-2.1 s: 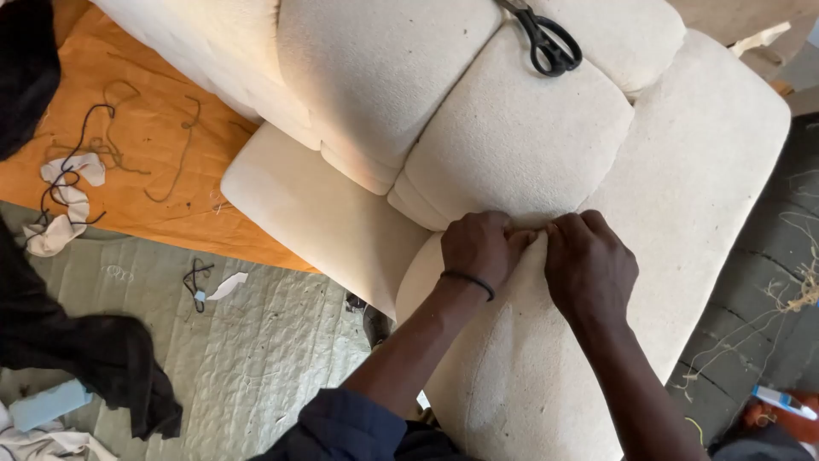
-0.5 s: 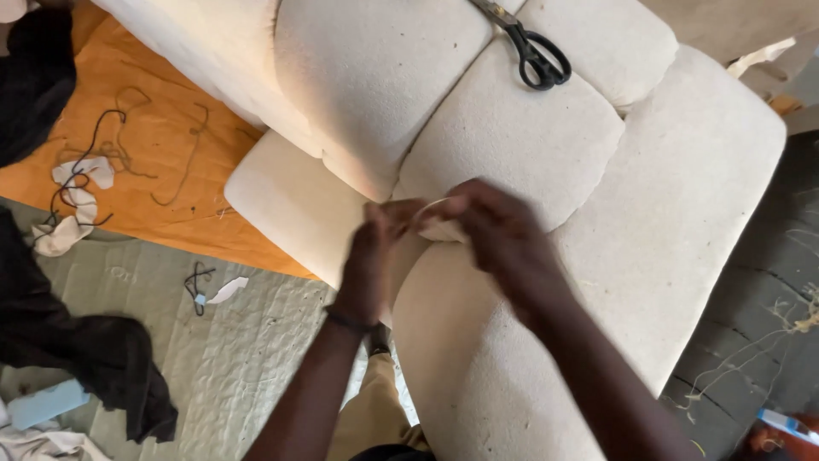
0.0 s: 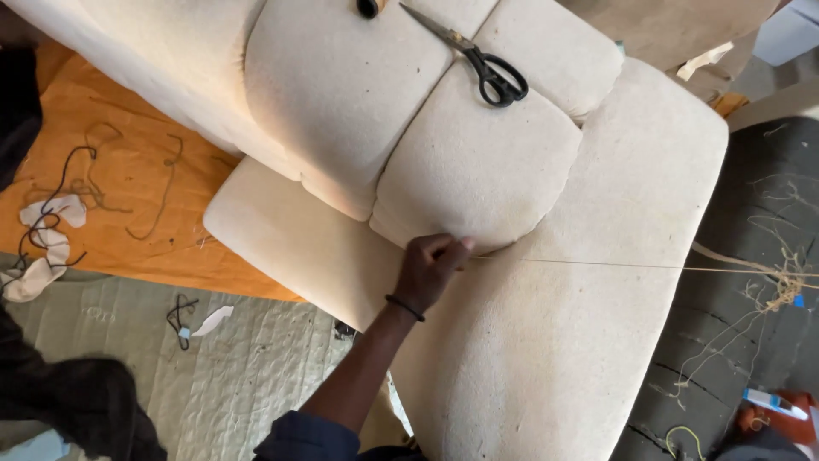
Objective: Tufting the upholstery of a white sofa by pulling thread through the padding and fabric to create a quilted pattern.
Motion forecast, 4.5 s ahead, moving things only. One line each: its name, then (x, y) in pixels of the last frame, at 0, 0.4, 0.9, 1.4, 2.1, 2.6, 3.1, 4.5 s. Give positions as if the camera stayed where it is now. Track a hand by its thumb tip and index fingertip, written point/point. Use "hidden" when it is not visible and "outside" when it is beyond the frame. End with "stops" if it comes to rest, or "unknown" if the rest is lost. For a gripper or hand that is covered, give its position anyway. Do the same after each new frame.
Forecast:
curved needle with tan thread: (614, 265) (604, 285) (607, 234) (788, 302) (500, 241) (506, 238) (495, 230) (611, 201)
left hand: (471, 244)/(461, 269) (454, 265)/(441, 283) (463, 266)/(452, 283) (463, 230)/(464, 235) (492, 243)/(491, 244) (488, 214)/(491, 216) (480, 244)/(479, 247) (428, 236)/(427, 241)

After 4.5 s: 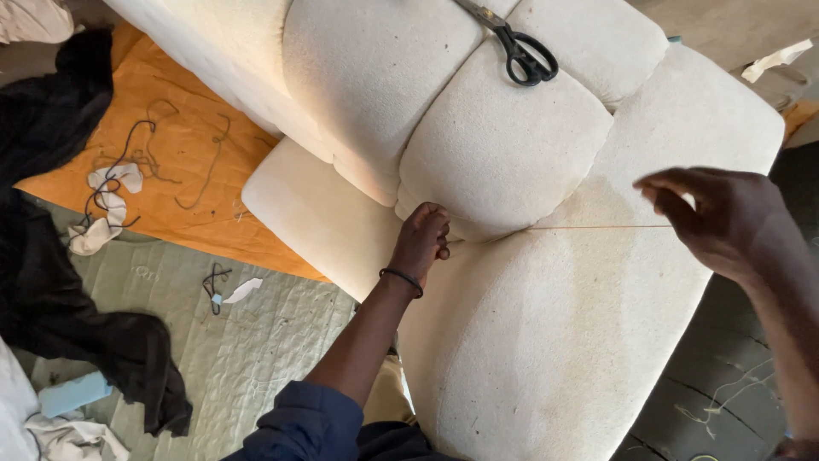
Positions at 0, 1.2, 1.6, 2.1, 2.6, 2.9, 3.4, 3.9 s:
curved needle with tan thread: (637, 192) (647, 211) (655, 209) (668, 213) (710, 219) (684, 219) (672, 223) (669, 220)
left hand: (444, 217)/(444, 221) (477, 237)/(471, 246) (465, 245)/(467, 253) (465, 242)/(472, 245) (477, 244)/(474, 254) (484, 252)/(476, 262) (469, 251)/(475, 240) (486, 239)/(496, 203)
right hand: (651, 196)/(636, 190) (664, 207)/(692, 224) (672, 204)/(704, 228) (685, 205)/(716, 230) (733, 208)/(753, 232) (705, 215)/(729, 239) (691, 217)/(710, 236) (683, 215)/(700, 237)

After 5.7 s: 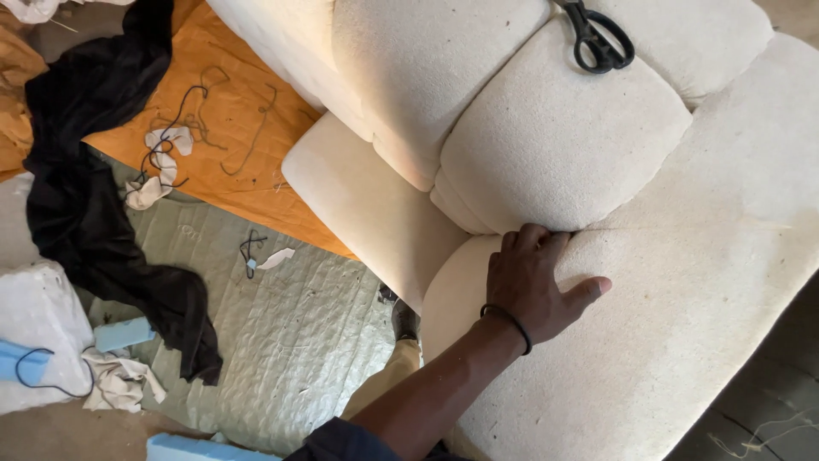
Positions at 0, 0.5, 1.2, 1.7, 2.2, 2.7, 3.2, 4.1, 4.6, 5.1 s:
curved needle with tan thread: hidden hidden (607, 203) (643, 185) (564, 295) (669, 264) (703, 281) (666, 276) (735, 258) (683, 215)
left hand: (605, 283)/(569, 240) (608, 282)/(570, 237) (599, 282)/(567, 236) (600, 285)/(569, 239) (556, 295)/(578, 249) (647, 321)/(675, 301) (634, 306)/(601, 325) (619, 302)/(585, 325) (677, 312)/(652, 323) (660, 313)/(631, 322)

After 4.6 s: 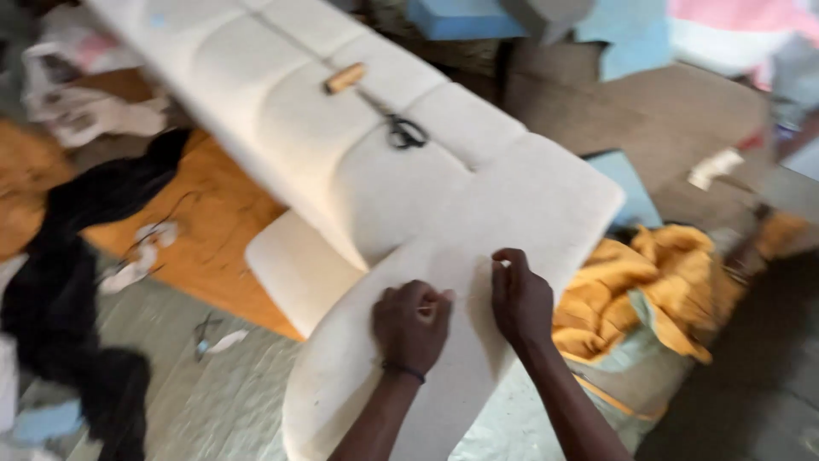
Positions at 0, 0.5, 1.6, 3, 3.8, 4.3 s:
black-handled scissors: (394, 122) (394, 122) (388, 119) (433, 266) (415, 246) (419, 246)
curved needle with tan thread: (489, 259) (452, 231) (457, 253) (457, 253) (429, 281) (431, 284)
left hand: (446, 295)/(432, 305) (425, 290)/(417, 305) (389, 259)/(390, 259) (379, 264)/(386, 268) stops
right hand: (494, 267)/(495, 260) (467, 229)/(474, 227) (395, 143)/(404, 135) (443, 290)/(467, 286) (436, 267)/(440, 253) (443, 264)/(444, 251)

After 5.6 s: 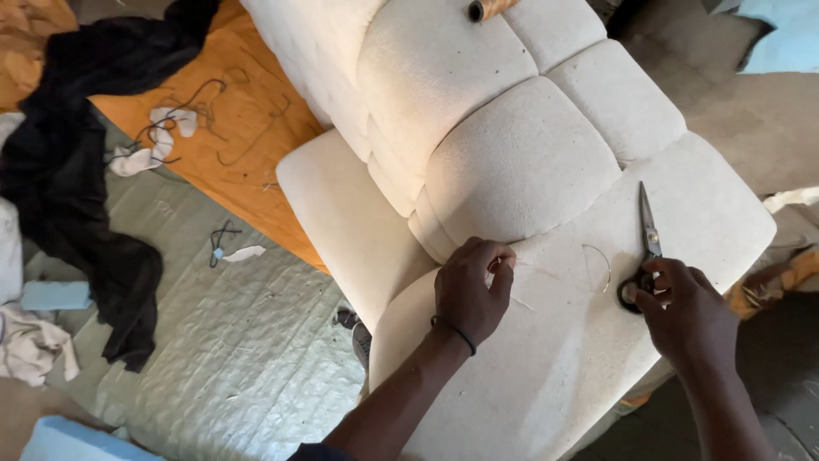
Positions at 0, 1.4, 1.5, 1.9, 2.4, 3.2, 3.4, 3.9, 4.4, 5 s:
curved needle with tan thread: (600, 261) (798, 351) (767, 336) outside (818, 460) (541, 422) (529, 420) (583, 452) (556, 443) (522, 371)
left hand: (504, 259)/(508, 263) (522, 323)/(489, 358) (503, 313)/(470, 352) (461, 310)/(422, 349) (387, 285)/(380, 292) outside/(523, 431) outside/(527, 458) (485, 453)/(465, 447) outside/(514, 426) (480, 405)/(480, 362)
right hand: (635, 289)/(647, 269) outside/(813, 382) (792, 370)/(783, 379) outside outside outside/(548, 441) outside/(533, 443) outside outside/(571, 456) (539, 397)/(536, 382)

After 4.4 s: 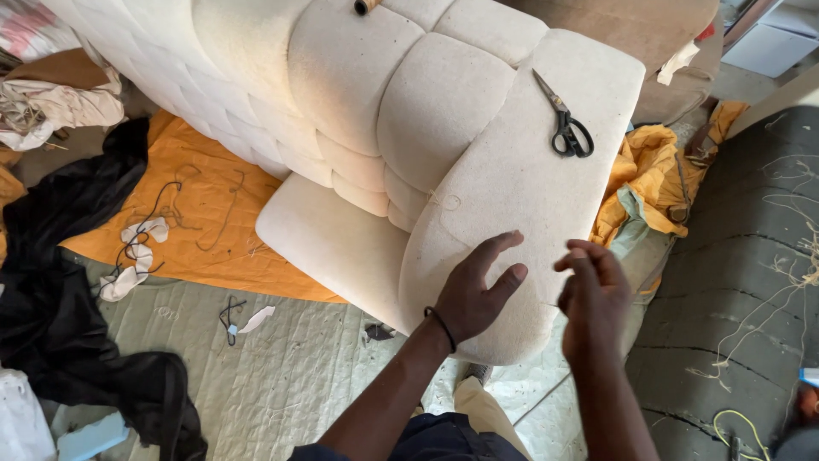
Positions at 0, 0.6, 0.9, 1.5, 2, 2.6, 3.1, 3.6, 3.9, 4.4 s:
curved needle with tan thread: (563, 254) (518, 226) (506, 228) (502, 233) (502, 233) (522, 248) (522, 248) hidden hidden hidden
left hand: (523, 263)/(521, 241) (496, 255)/(482, 229) (489, 244)/(472, 221) (487, 238)/(472, 221) (498, 255)/(497, 246) (335, 236)/(343, 231) (287, 162)/(295, 143) (283, 57)/(284, 33) outside outside
right hand: (574, 252)/(570, 242) (534, 227)/(527, 219) (523, 233)/(517, 227) (519, 237)/(512, 230) (510, 241)/(516, 222) (427, 229)/(446, 204) (414, 209)/(446, 205) (394, 168)/(421, 153) (237, 51)/(275, 39) outside

